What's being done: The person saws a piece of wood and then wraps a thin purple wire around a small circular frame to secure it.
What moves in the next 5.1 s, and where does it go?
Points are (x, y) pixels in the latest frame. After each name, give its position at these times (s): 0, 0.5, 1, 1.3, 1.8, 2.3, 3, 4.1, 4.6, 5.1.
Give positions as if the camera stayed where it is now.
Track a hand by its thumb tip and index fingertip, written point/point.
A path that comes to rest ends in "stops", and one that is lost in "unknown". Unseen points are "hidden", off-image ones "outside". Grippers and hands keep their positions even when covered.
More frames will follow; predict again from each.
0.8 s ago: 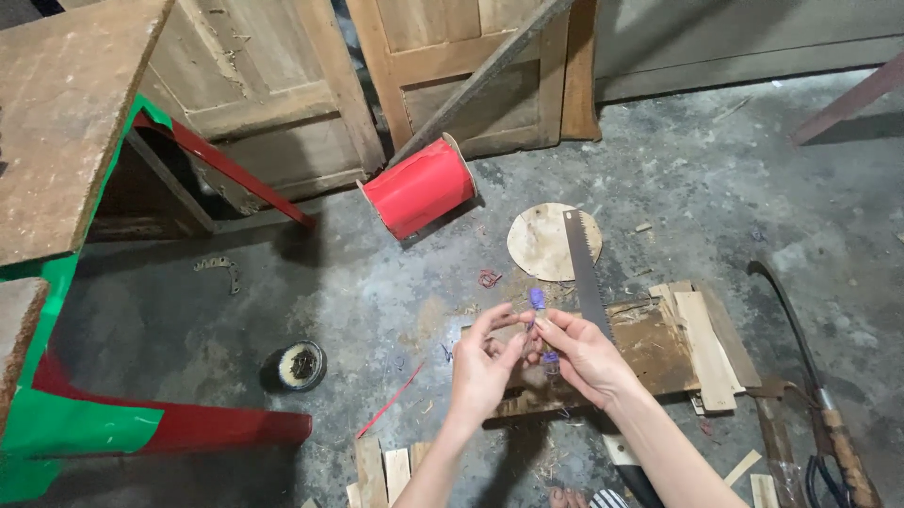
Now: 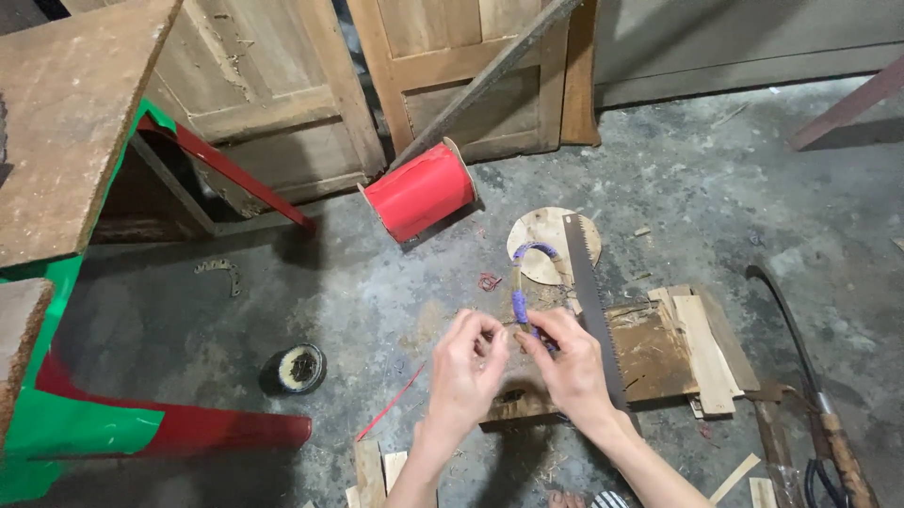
small circular frame wrapped with purple wire: (540, 294) (485, 314) (502, 333) (506, 342) (502, 342) (502, 346) (490, 327) (495, 332) (498, 317) (509, 289)
left hand: (504, 336)/(502, 337) (460, 323)/(469, 320) (457, 319)/(465, 319) (457, 314)/(468, 316) (463, 316)/(467, 319) (480, 332)/(489, 330) (480, 334)/(476, 318) (499, 339)/(502, 333) (491, 338)/(500, 328) (500, 356)/(495, 333)
right hand: (523, 341)/(524, 315) (488, 362)/(490, 319) (498, 341)/(495, 329) (513, 328)/(510, 326) (512, 334)/(508, 319) (513, 345)/(505, 323) (520, 350)/(510, 336) (533, 335)/(524, 329) (532, 338)/(527, 334) (521, 354)/(513, 344)

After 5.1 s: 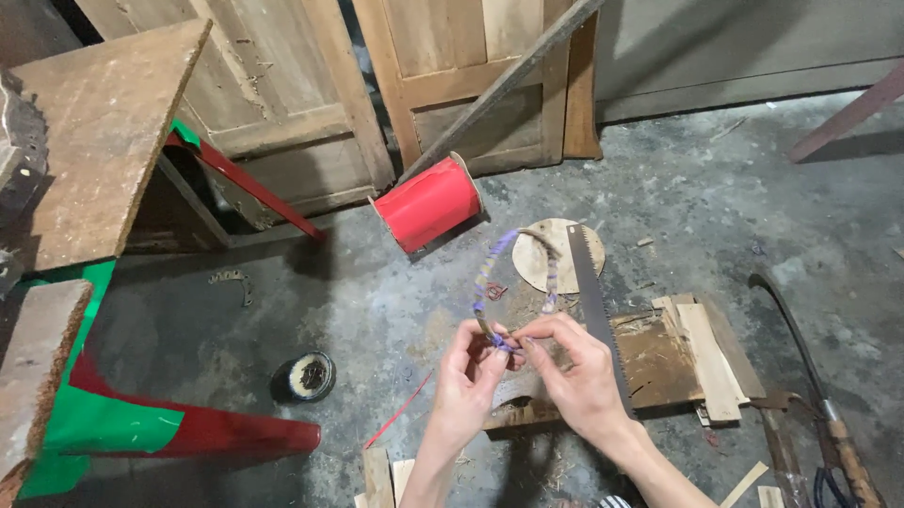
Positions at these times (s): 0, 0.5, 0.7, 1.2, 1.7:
small circular frame wrapped with purple wire: (514, 289) (513, 298) (515, 302) (521, 309) (523, 315)
left hand: (506, 353)/(501, 331) (512, 352)/(497, 323) (517, 354)/(500, 325) (519, 358)/(506, 325) (530, 365)/(512, 317)
right hand: (527, 350)/(519, 340) (526, 352)/(518, 339) (529, 348)/(522, 337) (531, 349)/(524, 340) (541, 339)/(536, 321)

